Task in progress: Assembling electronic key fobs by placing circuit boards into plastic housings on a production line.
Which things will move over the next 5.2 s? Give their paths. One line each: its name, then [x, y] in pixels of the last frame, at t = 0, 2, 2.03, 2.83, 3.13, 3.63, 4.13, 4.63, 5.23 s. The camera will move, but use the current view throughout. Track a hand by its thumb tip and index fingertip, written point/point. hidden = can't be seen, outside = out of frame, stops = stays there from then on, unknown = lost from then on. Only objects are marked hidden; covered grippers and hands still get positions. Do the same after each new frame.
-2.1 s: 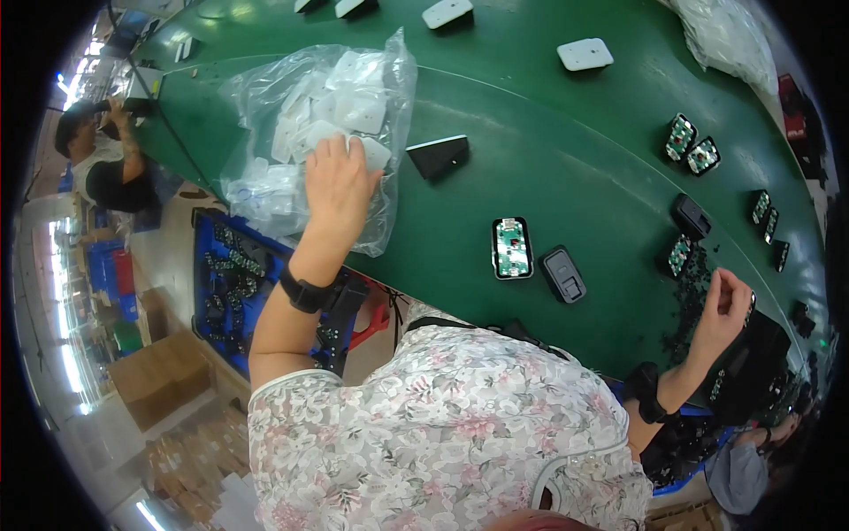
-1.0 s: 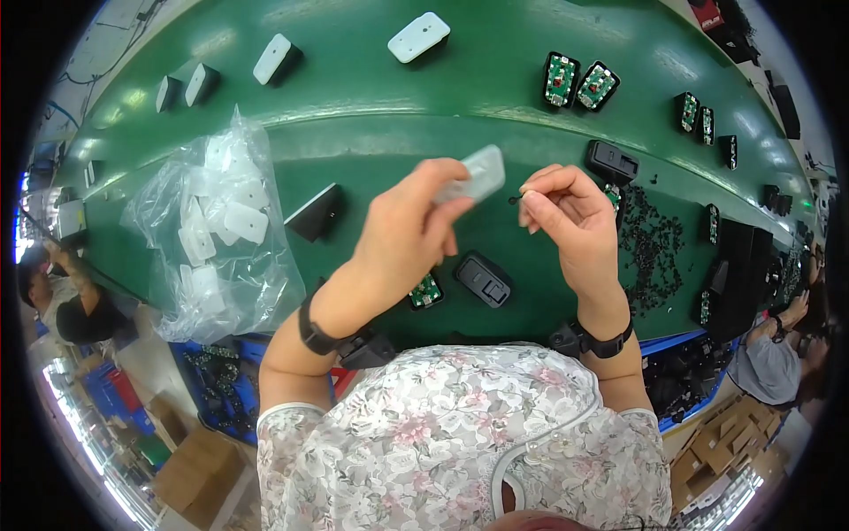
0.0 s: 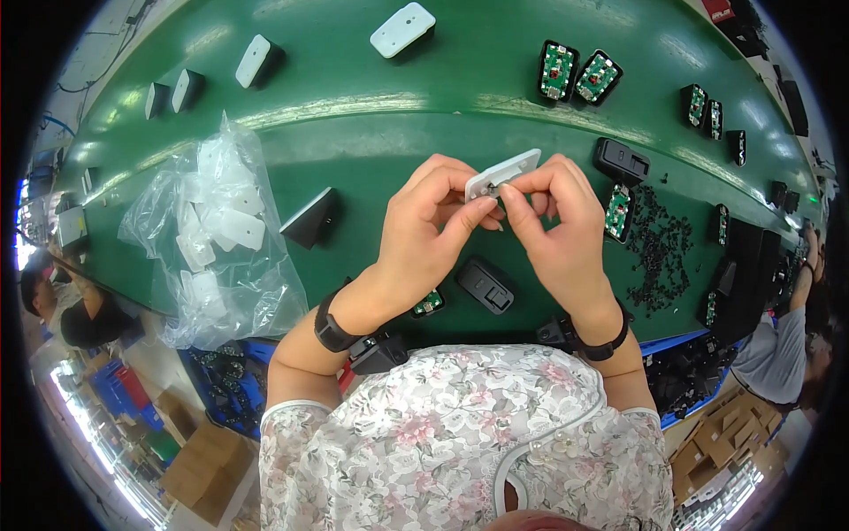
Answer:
white plastic cover: [503, 174] [463, 165] [462, 167] hidden hidden [492, 174] [494, 177] [514, 170] [455, 38]
black housing with circuit board: [556, 70] [545, 142] [542, 148] [462, 165] [465, 162] [492, 155] [505, 150] [517, 145] [466, 51]
small black pin: [492, 189] [471, 162] [471, 163] hidden hidden hidden hidden hidden hidden
left hand: [488, 197]/[488, 190] [441, 178]/[458, 138] [442, 178]/[459, 138] [410, 181]/[453, 151] [435, 186]/[458, 146] [479, 169]/[474, 136] [478, 164]/[472, 153] [483, 151]/[476, 142] [428, 29]/[406, 42]
right hand: [507, 191]/[520, 193] [563, 159]/[564, 112] [565, 165]/[565, 118] [497, 189]/[472, 148] [499, 175]/[473, 134] [497, 168]/[502, 119] [540, 143]/[494, 127] [515, 164]/[515, 117] [615, 193]/[618, 175]

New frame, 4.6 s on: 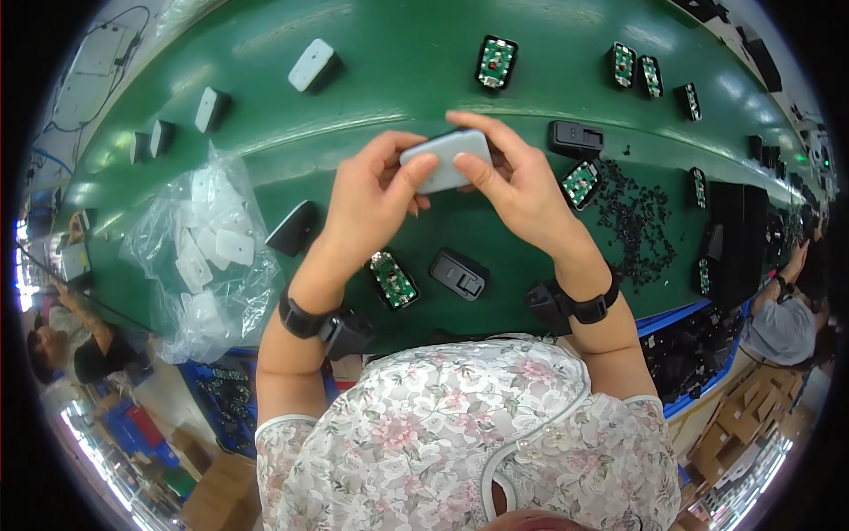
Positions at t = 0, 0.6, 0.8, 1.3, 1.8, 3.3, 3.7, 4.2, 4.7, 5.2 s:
white plastic cover: [446, 161] [393, 56] [349, 68] stops
white plastic cover: hidden hidden hidden hidden hidden [445, 175] [451, 176] [461, 200] [399, 169] [410, 166]
black housing with circuit board: [444, 137] [394, 67] [356, 76] stops
black housing with circuit board: [496, 62] [496, 62] [496, 62] [496, 62] [496, 62] [496, 62] [496, 62] [496, 62] [496, 62] [464, 102]
small black pin: hidden hidden hidden hidden hidden [441, 187] [427, 180] [411, 171] [397, 165] [408, 160]
left hand: [429, 154]/[426, 147] [376, 53]/[361, 68] [342, 43]/[315, 43] [221, 267]/[212, 255] [234, 240]/[224, 233] [433, 199]/[434, 181] [438, 198]/[437, 194] [444, 212]/[441, 211] [387, 149]/[389, 144] [424, 188]/[396, 145]
right hand: [459, 159]/[457, 117] [571, 172]/[570, 153] [532, 167]/[532, 151] [551, 163]/[549, 156] [538, 168]/[537, 160] [462, 198]/[468, 192] [457, 196]/[465, 193] [463, 211]/[476, 190] [453, 80]/[458, 53] [477, 100]/[481, 68]

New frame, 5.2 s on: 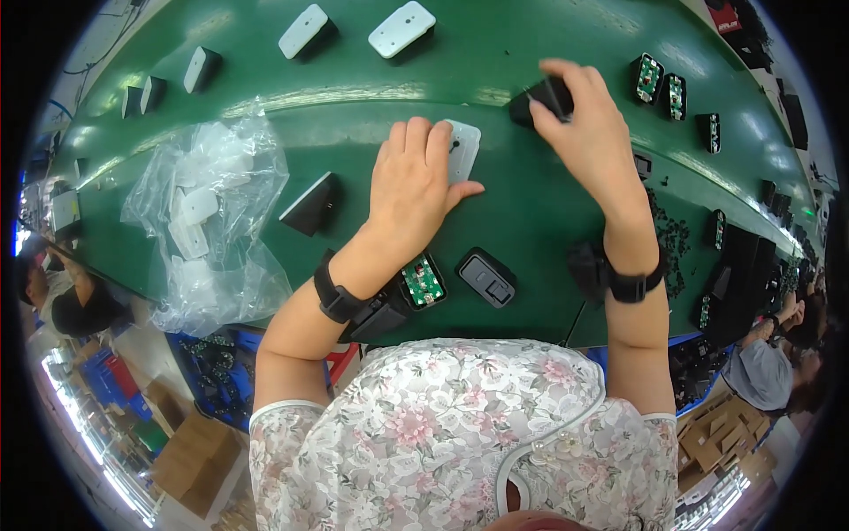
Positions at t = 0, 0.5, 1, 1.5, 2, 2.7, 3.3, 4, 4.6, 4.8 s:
white plastic cover: [458, 151] [464, 155] [476, 142] [487, 129] [532, 136] [481, 33] [461, 35] stops
white plastic cover: hidden hidden hidden hidden hidden hidden [207, 197] [338, 189] [498, 166] [505, 167]
black housing with circuit board: [543, 104] [486, 159] [463, 156] [496, 112] [578, 126] [497, 48] [490, 49] [479, 50] stops
small black pin: hidden hidden hidden hidden hidden hidden hidden [644, 191] [548, 138] [508, 183]
left hand: [465, 177]/[448, 126] [433, 165]/[463, 116] [422, 174]/[468, 138] [472, 132]/[463, 109] [506, 124]/[498, 115] [465, 32]/[435, 31] [206, 212]/[190, 201] [303, 178]/[294, 154] [493, 190]/[504, 163] [486, 183]/[489, 164]
right hand: [541, 100]/[552, 68] [513, 167]/[505, 134] [496, 170]/[481, 141] [513, 127]/[505, 93] [545, 144]/[549, 104] [642, 246]/[656, 234] [676, 223]/[677, 224] [654, 199]/[655, 191] [557, 151]/[562, 149] [529, 186]/[538, 181]

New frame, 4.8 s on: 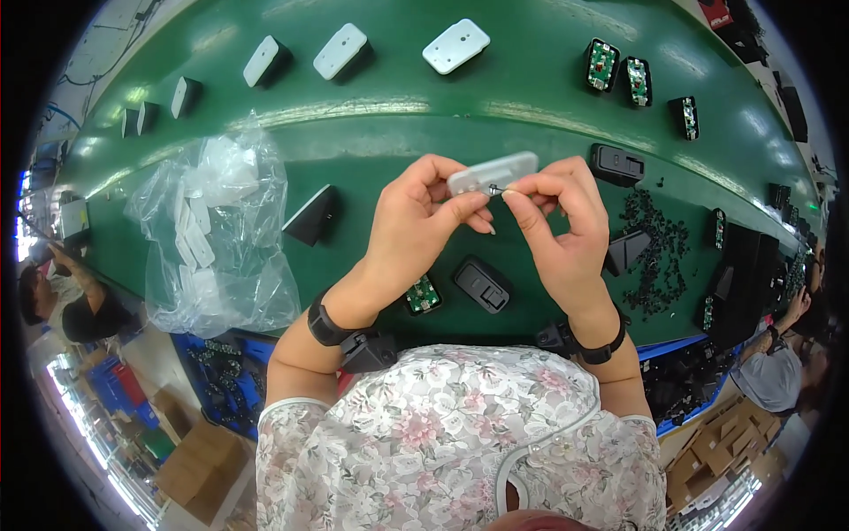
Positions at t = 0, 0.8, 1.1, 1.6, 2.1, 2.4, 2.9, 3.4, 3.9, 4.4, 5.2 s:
white plastic cover: [492, 174] [498, 180] [503, 196] [493, 190] [452, 171] [464, 163] hidden hidden hidden [537, 105] [498, 63]
black housing with circuit board: [601, 65] [601, 65] [601, 65] [601, 65] [575, 58] [548, 163] [455, 171] [449, 173] [472, 153] [487, 127] [513, 82]
small black pin: [495, 190] [496, 198] [497, 202] [479, 185] [449, 164] [466, 161] hidden hidden hidden hidden hidden
left hand: [475, 190]/[478, 172] [486, 198]/[484, 196] [488, 206]/[484, 206] [445, 174]/[457, 161] [460, 166]/[439, 132] [451, 184]/[456, 139] [410, 181]/[446, 145] [405, 191]/[447, 155] [444, 171]/[451, 126] [508, 96]/[503, 92] [278, 117]/[277, 117]
right hand: [516, 191]/[524, 186] [499, 198]/[516, 193] [513, 203]/[536, 168] [506, 184]/[522, 165] [567, 48]/[584, 40] [553, 175]/[564, 139] [482, 186]/[470, 151] [484, 188]/[463, 155] [480, 144]/[466, 114] [602, 143]/[619, 110] [656, 227]/[660, 225]

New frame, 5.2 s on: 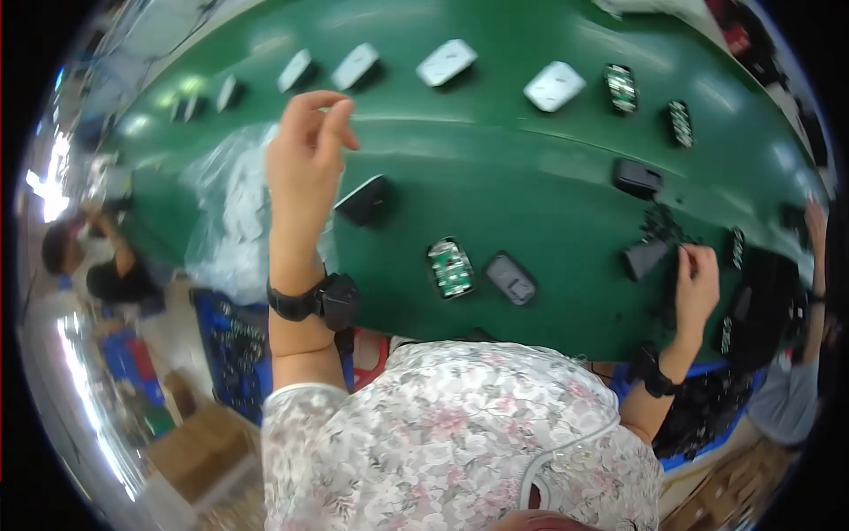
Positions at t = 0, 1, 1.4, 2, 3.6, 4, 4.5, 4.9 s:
white plastic cover: hidden hidden [368, 171] [553, 190] [551, 193] [540, 195] [497, 188] [504, 168]
black housing with circuit board: [621, 88] [621, 88] [621, 88] [621, 88] [621, 88] [621, 88] [589, 77] [594, 148]
clear plastic bag of white covers: [239, 215] [275, 208] [263, 207] stops
small black pin: hidden hidden [609, 203] hidden [544, 199] [528, 195] [497, 180] [504, 166]
left hand: [349, 104]/[346, 105] [228, 222]/[224, 211] [331, 190]/[347, 168] [529, 204]/[549, 190] [534, 203]/[534, 199] [515, 194]/[523, 189] [498, 166]/[503, 160] [497, 196]/[495, 152]
right hand: [684, 250]/[688, 248] [711, 235]/[710, 227] [621, 207]/[614, 204] [565, 202]/[563, 202] [553, 203]/[571, 174] [539, 204]/[554, 194] [583, 66]/[598, 51] [601, 160]/[602, 115]

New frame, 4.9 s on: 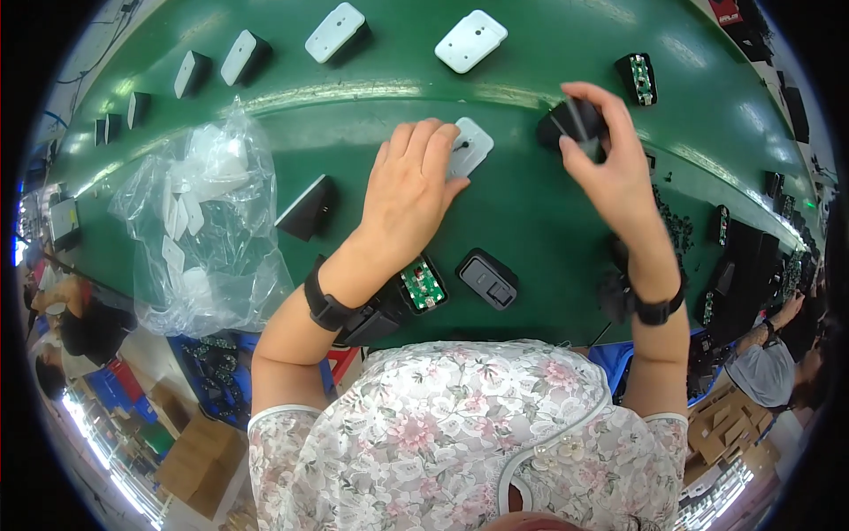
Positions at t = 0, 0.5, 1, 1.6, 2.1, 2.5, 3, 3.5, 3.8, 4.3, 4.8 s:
white plastic cover: [471, 40] [471, 40] [471, 40] [471, 40] [471, 40] [471, 40] [471, 40] [471, 40] [409, 37] [536, 145] [579, 214]
white plastic cover: [463, 149] [460, 160] hidden hidden hidden [472, 146] [548, 64] [528, 55] [541, 59] stops
black housing with circuit board: [479, 54] [479, 54] [479, 54] [479, 54] [479, 54] [479, 54] [479, 54] [479, 54] [420, 49] [545, 118] [585, 185]
black housing with circuit board: [572, 127] [507, 152] [452, 167] [445, 165] [466, 158] [473, 135] [558, 79] [535, 69] [545, 74] stops
left hand: [456, 178]/[452, 130] [422, 167]/[450, 120] [402, 183]/[449, 149] [401, 201]/[436, 162] [438, 177]/[443, 129] [456, 147]/[452, 113] [525, 58]/[521, 74] [492, 49]/[463, 43] [428, 52]/[380, 11] [526, 173]/[525, 113] [570, 219]/[559, 188]
right hand: [576, 135]/[579, 84] [536, 173]/[532, 137] [497, 186]/[470, 153] [483, 194]/[457, 165] [493, 159]/[465, 130] [482, 148]/[480, 102] [615, 100]/[632, 73] [667, 166]/[658, 140] [654, 176]/[646, 150] [559, 163]/[571, 106] [596, 234]/[611, 174]

